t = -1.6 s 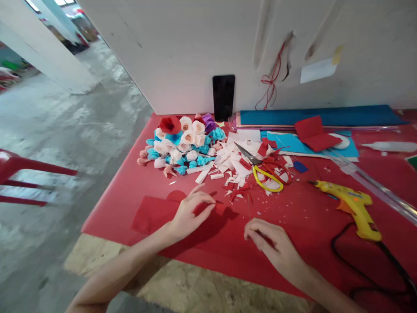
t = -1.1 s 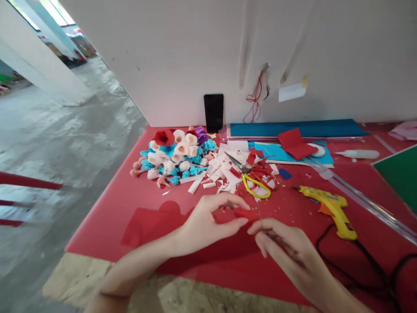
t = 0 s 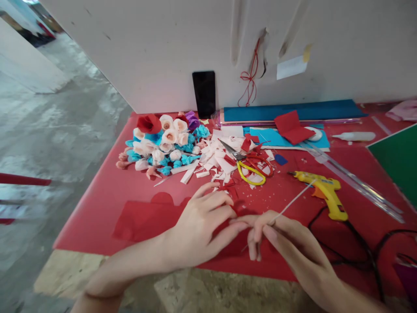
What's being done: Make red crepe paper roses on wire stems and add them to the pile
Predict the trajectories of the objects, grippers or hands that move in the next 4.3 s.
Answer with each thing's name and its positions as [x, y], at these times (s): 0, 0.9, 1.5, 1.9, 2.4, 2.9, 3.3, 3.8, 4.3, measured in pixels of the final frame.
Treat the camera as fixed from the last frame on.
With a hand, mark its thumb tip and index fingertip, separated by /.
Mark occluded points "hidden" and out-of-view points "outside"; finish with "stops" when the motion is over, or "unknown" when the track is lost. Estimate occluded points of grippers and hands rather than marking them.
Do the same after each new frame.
red crepe paper petal: [235, 214] [236, 206] [235, 210] [231, 207] [228, 203] [230, 206] [226, 202] [205, 196] [206, 207]
thin wire stem: [280, 215] [270, 208] [242, 221] [241, 217] [240, 215] [242, 217] [240, 213] [218, 212] [221, 213]
left hand: [239, 221]/[234, 226] [231, 209]/[242, 208] [238, 216]/[245, 215] [236, 213]/[241, 212] [235, 212]/[236, 210] [237, 214]/[243, 211] [236, 209]/[237, 209] [217, 205]/[217, 206] [218, 217]/[222, 218]
right hand: [265, 228]/[256, 247] [267, 225]/[254, 234] [246, 237]/[238, 246] [246, 239]/[237, 243] [244, 233]/[238, 246] [245, 232]/[239, 245] [245, 228]/[238, 239] [212, 121]/[216, 115] [210, 119]/[213, 115]

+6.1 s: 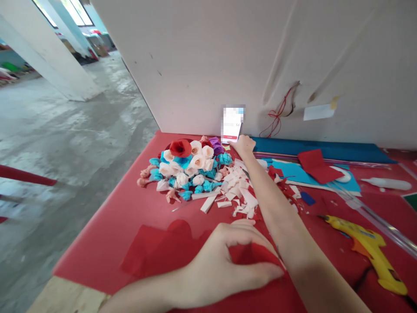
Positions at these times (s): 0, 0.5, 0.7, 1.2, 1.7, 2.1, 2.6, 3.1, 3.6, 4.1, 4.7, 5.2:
red crepe paper petal: [262, 255] [240, 223] [246, 229] [262, 246] [270, 254] [274, 260] [287, 283] [287, 287] [281, 282] [280, 281] [276, 274] [276, 271]
thin wire stem: [284, 268] [264, 258] [273, 271] [279, 263] [291, 264] [297, 264] [294, 281] [293, 285] [290, 280] [291, 283] [290, 281] [290, 276]
left hand: [285, 275]/[288, 274] [257, 234]/[254, 236] [260, 237]/[258, 241] [278, 256]/[277, 258] [280, 265]/[288, 260] [283, 271]/[295, 266] [282, 274]/[295, 278] [283, 281]/[295, 281] [278, 276]/[294, 274] [280, 271]/[289, 275] [272, 265]/[283, 268] [273, 263]/[283, 267]

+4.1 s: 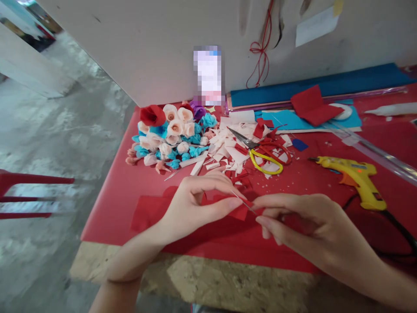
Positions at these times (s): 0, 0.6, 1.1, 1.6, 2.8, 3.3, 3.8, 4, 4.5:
right hand: [261, 217]/[250, 214] [266, 215]/[252, 210] [267, 216]/[251, 204] [263, 216]/[249, 204] [264, 216]/[251, 206] [265, 215]/[252, 206] [267, 214]/[251, 206] stops

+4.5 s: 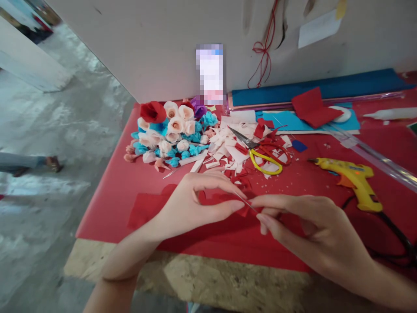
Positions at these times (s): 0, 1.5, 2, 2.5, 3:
red crepe paper petal: [243, 210] [243, 208] [238, 199] [252, 215] [249, 207]
thin wire stem: [255, 211] [254, 209] [250, 203] [279, 238] [276, 228]
left hand: [241, 205]/[248, 203] [241, 201]/[248, 201] [238, 193]/[240, 194] [255, 206]/[254, 210] [250, 198]/[249, 200]
right hand: [264, 214]/[251, 206] [266, 214]/[251, 208] [259, 211]/[246, 204] [328, 203]/[317, 195] [363, 183]/[361, 177]

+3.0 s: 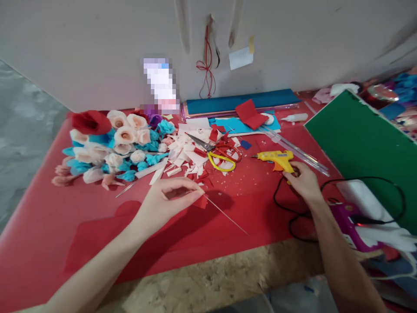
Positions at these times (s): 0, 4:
red crepe paper petal: [201, 201] [180, 208]
thin wire stem: [223, 213] [194, 217]
left hand: [201, 193]/[202, 195] [185, 191]/[179, 200]

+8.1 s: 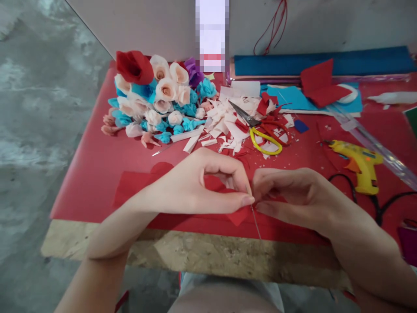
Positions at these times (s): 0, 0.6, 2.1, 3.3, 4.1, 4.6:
red crepe paper petal: [240, 214] [239, 212] [242, 163] [275, 166] [263, 146] [258, 143]
thin wire stem: [255, 219] [253, 216] [253, 195] hidden [254, 182] [255, 178]
left hand: [251, 200]/[245, 209] [251, 198]/[245, 206] [256, 164]/[256, 158] [261, 178]/[280, 169] [268, 182]/[267, 170] [263, 179]/[264, 164]
right hand: [255, 208]/[257, 212] [253, 210]/[255, 211] [253, 176]/[256, 180] [274, 165]/[281, 173] [288, 150]/[287, 145] [317, 120]/[322, 97]

